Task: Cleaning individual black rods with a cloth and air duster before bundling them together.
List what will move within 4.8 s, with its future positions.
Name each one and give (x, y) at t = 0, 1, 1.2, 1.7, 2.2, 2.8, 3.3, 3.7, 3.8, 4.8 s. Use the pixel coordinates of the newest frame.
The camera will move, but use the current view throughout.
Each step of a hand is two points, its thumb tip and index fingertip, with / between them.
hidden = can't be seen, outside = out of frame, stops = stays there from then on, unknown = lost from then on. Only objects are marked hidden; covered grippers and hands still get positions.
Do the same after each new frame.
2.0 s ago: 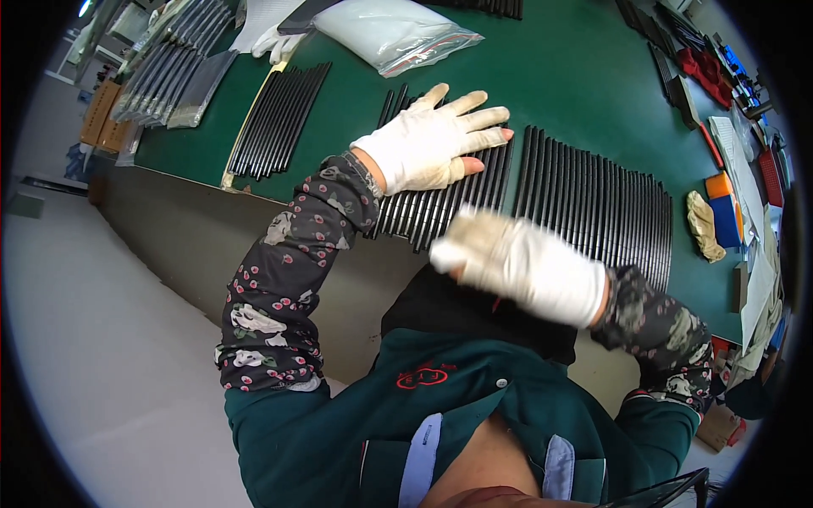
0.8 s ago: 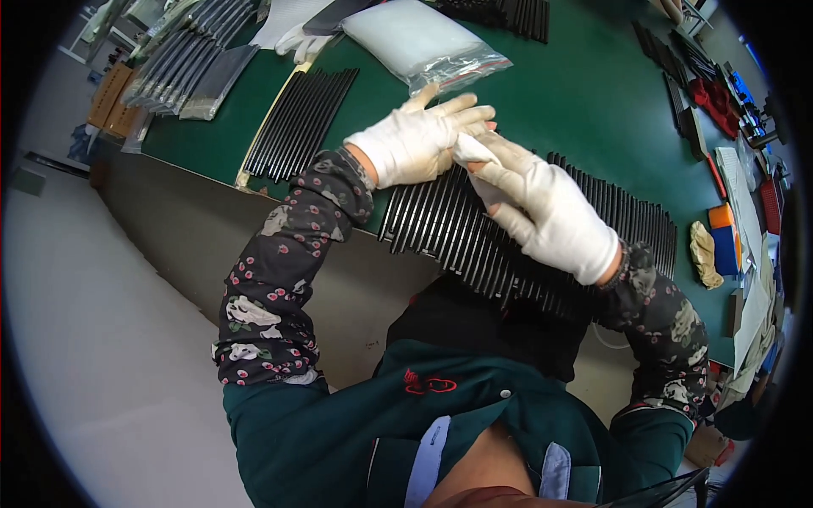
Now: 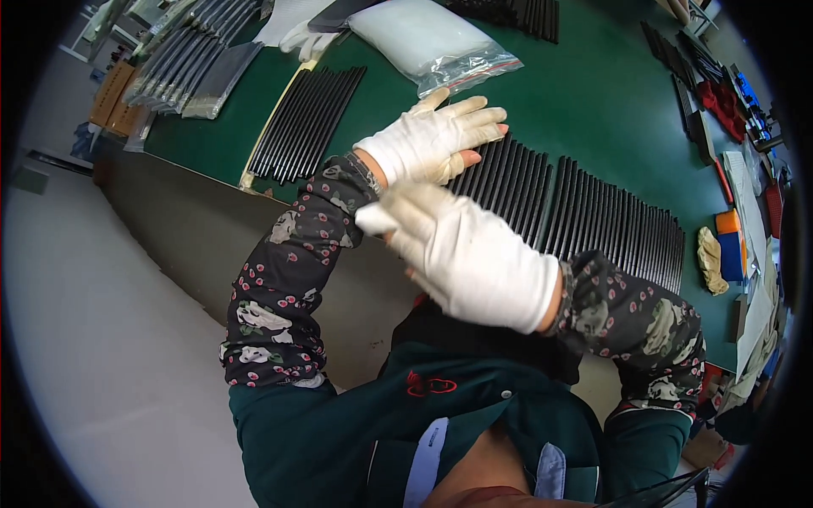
white wiping cloth: (379, 218) (524, 330) (522, 275) (514, 236) (635, 222) (502, 241) (478, 215) (509, 159) (538, 124) (521, 104)
row of loose black rods: hidden (475, 234) (455, 195) stops
right hand: (406, 290)/(399, 259) (551, 342)/(529, 319) (541, 324)/(520, 290) (522, 324)/(509, 282) (662, 211)/(643, 192) (528, 294)/(505, 249) (509, 249)/(486, 201) (528, 220)/(509, 171) (545, 176)/(534, 131) (526, 113)/(516, 102)

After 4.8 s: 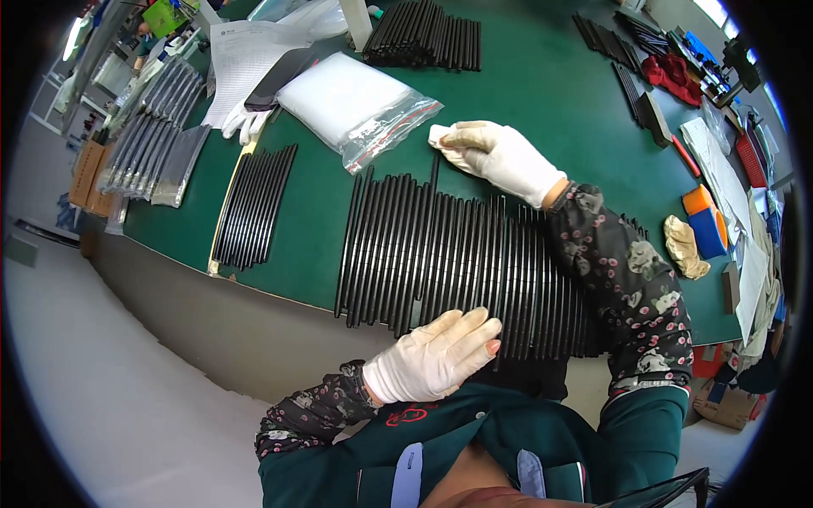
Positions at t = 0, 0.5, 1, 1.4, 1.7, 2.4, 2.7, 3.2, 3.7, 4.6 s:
white wiping cloth: (448, 145) (566, 168) (617, 200) (491, 225) (487, 200) (619, 198) (637, 229) (539, 233) (516, 308) (669, 227)
bundle of black rods: (540, 279) (540, 279) (540, 279) (540, 279) (540, 279) (540, 279) (593, 282) stops
single black rod: (428, 226) hidden hidden hidden (492, 213) (498, 209) stops
left hand: (479, 354)/(491, 337) (468, 384)/(497, 351) (491, 392)/(535, 339) (498, 382)/(537, 356) (518, 372)/(537, 353) (502, 361)/(535, 306) (545, 394)/(593, 348) (522, 402)/(571, 367) (528, 398)/(569, 365) (580, 389)/(620, 342)
right hand: (454, 153)/(444, 142) (580, 150)/(553, 127) (625, 199)/(605, 180) (507, 283)/(487, 256) (503, 262)/(475, 223) (632, 198)/(617, 169) (654, 224)/(639, 199) (552, 307)/(528, 262) (543, 352)/(514, 291) (698, 235)/(666, 198)

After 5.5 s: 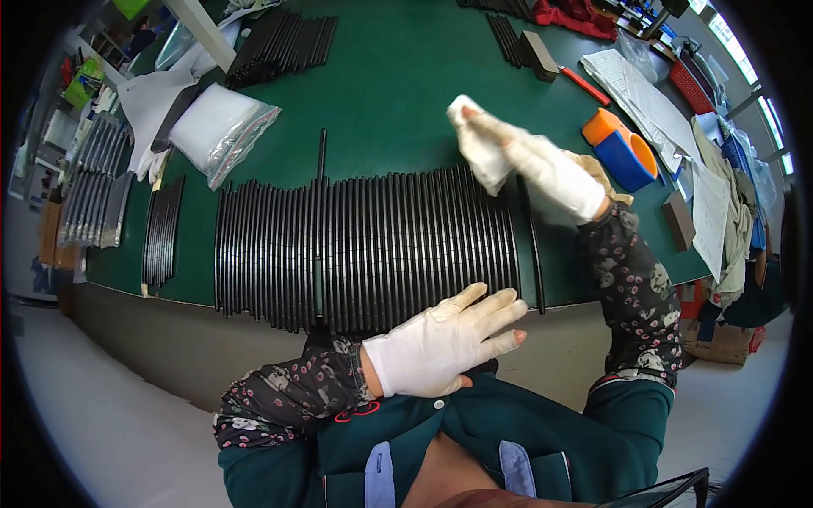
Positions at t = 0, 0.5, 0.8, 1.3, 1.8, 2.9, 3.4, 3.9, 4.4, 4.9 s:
white wiping cloth: (478, 145) (597, 207) (591, 239) (473, 275) (415, 317) (336, 349) (336, 346) (345, 303) (378, 262) (323, 265)
bundle of black rods: (442, 239) (444, 268) (449, 275) (429, 242) stops
single black rod: (320, 190) (320, 190) (320, 190) (320, 190) (320, 190) (320, 190) (319, 213) (320, 206) (318, 244) hidden
left hand: (464, 384)/(518, 335) (510, 239)/(541, 216) (498, 240)/(520, 212) (485, 220)/(517, 194) (492, 219)/(522, 193) (401, 170)/(419, 127) (350, 162)/(348, 134) (345, 156)/(349, 125) (362, 194)/(368, 147) (379, 206)/(402, 164)
right hand: (505, 149)/(470, 117) (646, 187)/(603, 170) (620, 241)/(583, 215) (484, 334)/(450, 306) (426, 359)/(404, 334) (408, 381)/(366, 366) (422, 358)/(367, 353) (446, 321)/(390, 308) (463, 280)/(412, 260) (384, 293)/(342, 272)

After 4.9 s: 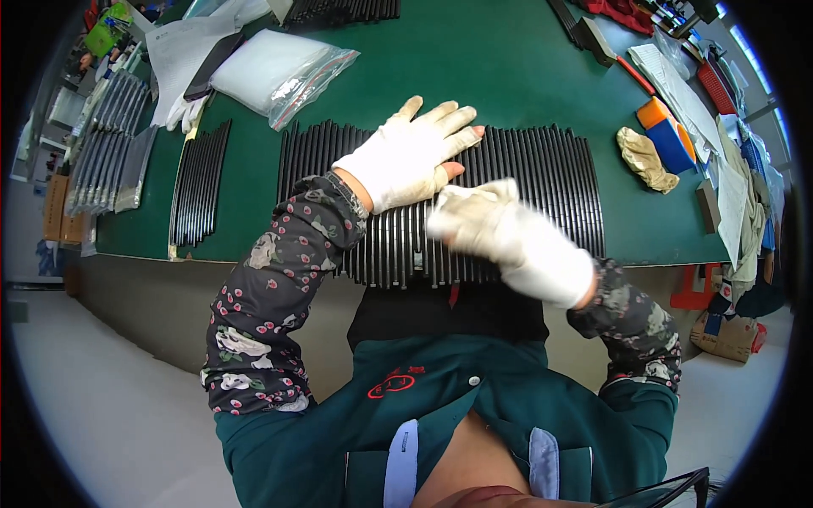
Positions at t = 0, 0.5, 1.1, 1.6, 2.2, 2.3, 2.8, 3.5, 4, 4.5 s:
white wiping cloth: (460, 208) (678, 122) (654, 138) stops
clear zip bag: hidden hidden hidden hidden hidden hidden (257, 65) (514, 12) (544, 266) (494, 225)
pack of plastic bags: (281, 75) (281, 75) (281, 75) (281, 75) (273, 77) (269, 77) (259, 78) hidden hidden (299, 65)
left hand: (452, 168)/(478, 128) (425, 178)/(439, 119) (424, 152)/(434, 104) (302, 90)/(301, 63) (278, 69)/(279, 56) (274, 58)/(272, 46) (264, 37)/(261, 34) outside (373, 23)/(391, 58) (476, 359)/(460, 336)
right hand: (477, 251)/(442, 226) (667, 140)/(674, 113) (635, 177)/(643, 153) (633, 175)/(631, 163) (629, 181)/(627, 175) (630, 180)/(627, 174) (622, 168)/(621, 164) (599, 183)/(654, 94) (577, 296)/(525, 282) (466, 349)/(485, 339)

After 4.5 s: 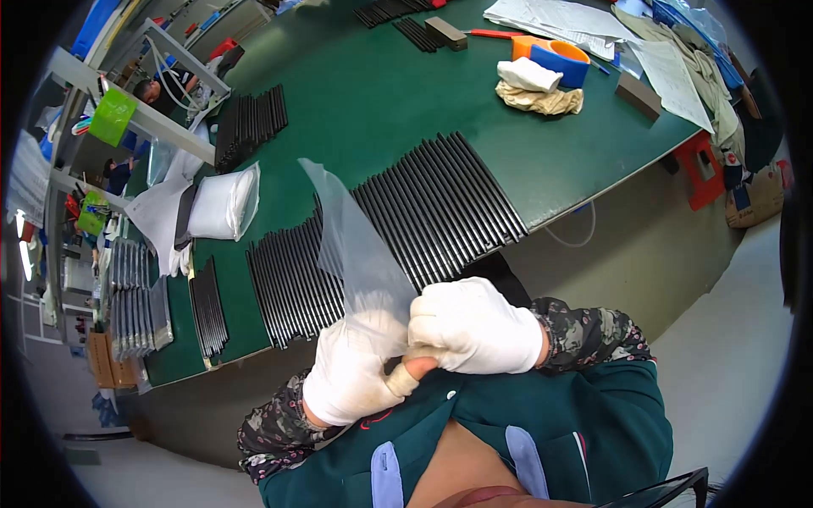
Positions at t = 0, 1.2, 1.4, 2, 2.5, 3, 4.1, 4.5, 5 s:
bundle of black rods: (438, 210) (438, 210) (438, 210) (438, 210) (434, 232) (441, 247) (452, 237) (461, 236) (376, 164)
clear zip bag: (361, 254) (371, 224) (372, 170) (389, 88) (393, 82) stops
left hand: (430, 364)/(409, 349) (339, 271)/(337, 276) (305, 208)/(292, 207) (371, 121)/(359, 137) (385, 211)/(373, 173) (400, 218)/(390, 174) (432, 288)/(487, 253) (497, 273)/(523, 260) (410, 173)/(392, 124)
right hand: (410, 358)/(424, 344) (444, 240)/(445, 232) (449, 138)/(451, 117) (448, 186)/(435, 142) (431, 202)/(409, 157) (465, 222)/(449, 170) (488, 296)/(463, 300) (506, 306)/(486, 316) (386, 162)/(393, 83)

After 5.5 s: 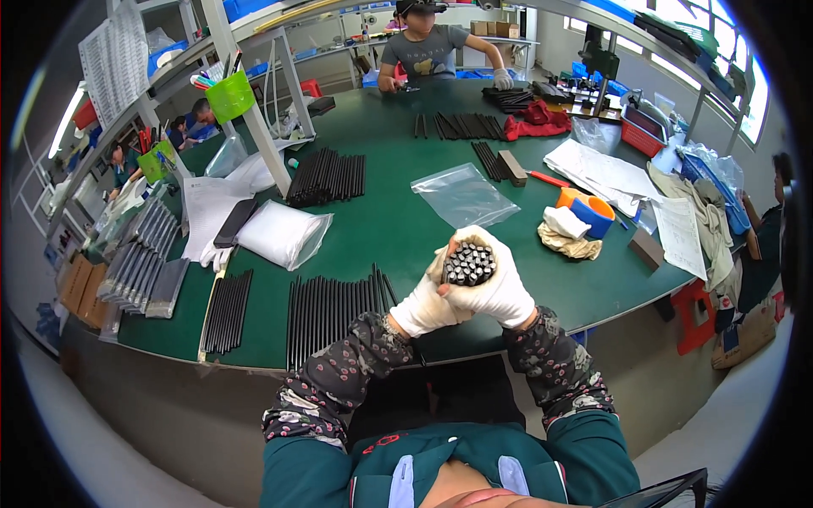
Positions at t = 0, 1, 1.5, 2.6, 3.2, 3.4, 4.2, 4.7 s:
bundle of black rods: (469, 269) (456, 263) (443, 272) (452, 286) (458, 270) (459, 268) (457, 313) (472, 269)
brown sanding block: (647, 249) (647, 249) (647, 249) (488, 232) (502, 183) (577, 200) (622, 255) (622, 255)
left hand: (472, 302)/(474, 258) (466, 261)/(465, 223) (462, 277)/(448, 241) (479, 270)/(471, 237) (479, 278)/(474, 240) (480, 280)/(473, 243) (482, 293)/(484, 264) (492, 283)/(476, 246)
right hand: (432, 299)/(447, 250) (431, 264)/(445, 217) (545, 229)/(562, 201) (496, 265)/(478, 206) (504, 214)/(504, 170) (570, 218)/(583, 185) (419, 277)/(430, 264) (435, 230)/(442, 237)

